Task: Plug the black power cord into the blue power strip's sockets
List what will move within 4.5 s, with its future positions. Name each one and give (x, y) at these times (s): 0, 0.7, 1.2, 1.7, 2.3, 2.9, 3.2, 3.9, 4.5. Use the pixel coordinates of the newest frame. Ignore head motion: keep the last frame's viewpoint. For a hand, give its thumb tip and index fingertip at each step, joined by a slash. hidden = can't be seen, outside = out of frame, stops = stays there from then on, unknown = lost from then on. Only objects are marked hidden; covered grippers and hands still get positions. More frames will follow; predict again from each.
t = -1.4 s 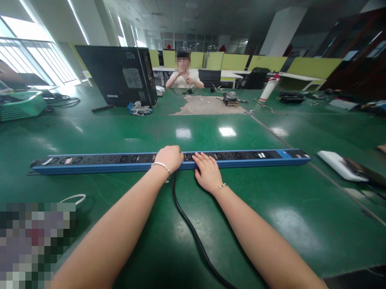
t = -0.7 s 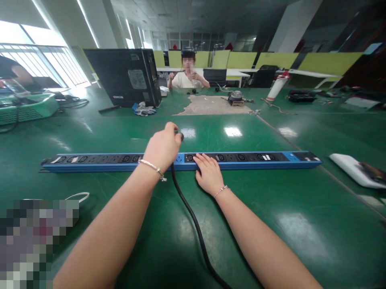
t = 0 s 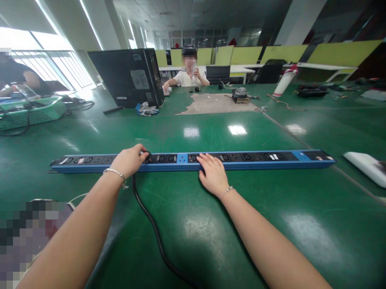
black power cord with plug: (152, 220) (154, 225) (160, 215) (180, 221) (185, 224) (184, 220) (182, 218) (232, 219) (225, 218)
left hand: (147, 153)/(145, 154) (151, 156)/(149, 156) (154, 144)/(151, 142) (181, 152)/(179, 153) (184, 155)/(181, 154) (173, 158)/(174, 152) (177, 161)/(176, 153) stops
right hand: (201, 170)/(196, 159) (201, 171)/(196, 159) (202, 170)/(196, 158) (201, 170)/(195, 158) (201, 170)/(195, 158) (179, 164)/(178, 152) (179, 160)/(178, 153) (217, 155)/(216, 148) (211, 156)/(209, 148)

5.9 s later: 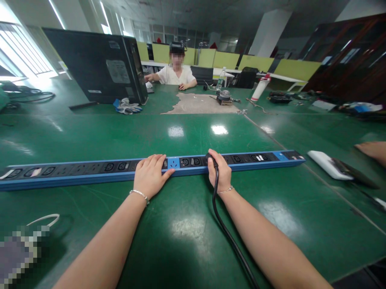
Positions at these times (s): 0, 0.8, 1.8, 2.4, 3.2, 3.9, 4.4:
black power cord with plug: (221, 224) (268, 216) (288, 218) (291, 213) (309, 216) (301, 217) (301, 217)
right hand: (210, 160)/(207, 152) (252, 154)/(249, 149) (283, 153)/(283, 147) (277, 154)/(275, 149) (307, 155)/(306, 149) (284, 155)/(282, 150) (294, 154)/(291, 149)

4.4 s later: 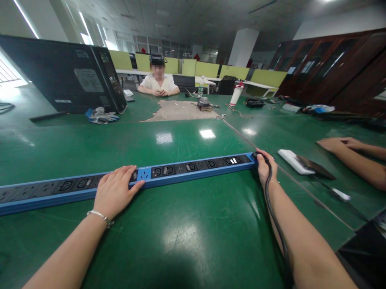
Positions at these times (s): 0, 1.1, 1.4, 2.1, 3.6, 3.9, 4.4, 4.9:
black power cord with plug: (273, 215) (266, 218) (272, 213) (238, 219) (238, 211) (219, 212) (197, 216) (195, 218)
right hand: (262, 154)/(260, 150) (248, 158)/(246, 153) (267, 152)/(265, 144) (224, 159)/(223, 153) (232, 158)/(230, 151) (204, 162)/(201, 157) (181, 163)/(181, 157) (180, 163)/(179, 157)

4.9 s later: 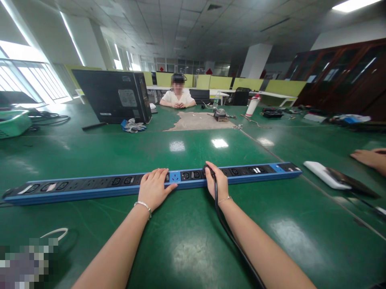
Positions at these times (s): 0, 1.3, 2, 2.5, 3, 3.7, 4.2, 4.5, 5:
black power cord with plug: (222, 222) (210, 213) (208, 204) (208, 204) (208, 202) (196, 204) (177, 202) stops
left hand: (175, 183)/(168, 170) (175, 175)/(168, 164) (175, 174)/(168, 164) (175, 174)/(169, 164) (174, 174)/(168, 164) (174, 174)/(169, 164) (169, 173)/(170, 165) (169, 173)/(171, 165) (170, 172)/(172, 161)
right hand: (207, 168)/(205, 163) (203, 166)/(201, 160) (203, 166)/(204, 159) (202, 166)/(204, 159) (202, 166)/(203, 160) (182, 166)/(182, 158) (172, 166)/(173, 161) (172, 167)/(173, 162) (173, 169)/(176, 161)

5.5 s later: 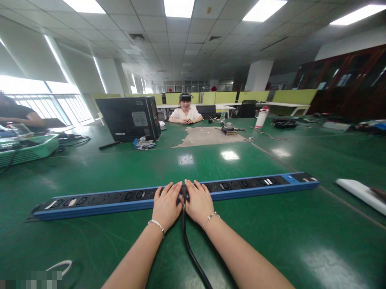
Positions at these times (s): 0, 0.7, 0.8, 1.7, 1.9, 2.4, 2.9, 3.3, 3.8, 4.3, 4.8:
black power cord with plug: (185, 234) (185, 234) (185, 234) (185, 234) (185, 234) (184, 232) (188, 240) (138, 258) (147, 256) (145, 250) (142, 244)
left hand: (179, 198)/(183, 184) (178, 201)/(183, 184) (179, 201)/(182, 184) (180, 194)/(182, 185) (179, 194)/(183, 181) (180, 192)/(184, 185) (181, 187)/(178, 179) (144, 189)/(142, 182) (152, 192)/(151, 185) (151, 192)/(152, 186) (152, 195)/(152, 188)
right hand: (183, 196)/(184, 181) (187, 202)/(185, 184) (189, 203)/(185, 184) (188, 202)/(185, 184) (188, 202)/(185, 184) (190, 201)/(185, 184) (188, 201)/(183, 182) (188, 201)/(183, 188) (189, 200)/(183, 188) (193, 198)/(186, 186) (192, 199)/(186, 187)

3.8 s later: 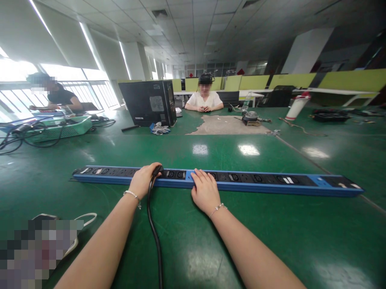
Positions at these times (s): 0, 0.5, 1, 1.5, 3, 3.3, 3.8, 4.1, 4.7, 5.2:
black power cord with plug: (151, 225) (150, 219) (147, 214) (148, 218) (179, 232) (184, 234) (185, 238) (195, 238) (224, 239) (239, 242)
left hand: (161, 173)/(161, 167) (161, 173)/(162, 167) (161, 176)/(162, 169) (160, 176)/(161, 169) (191, 174)/(190, 167) (196, 176)/(194, 171) (193, 177)/(193, 172) (208, 174)/(207, 165) (226, 175)/(224, 170) (226, 175)/(225, 171)
right hand: (195, 186)/(190, 174) (199, 185)/(194, 172) (198, 185)/(194, 173) (207, 186)/(206, 171) (212, 193)/(208, 176) (213, 192)/(208, 176) (230, 190)/(229, 173) (233, 191)/(229, 173) (237, 186)/(231, 171) (237, 186)/(231, 171)

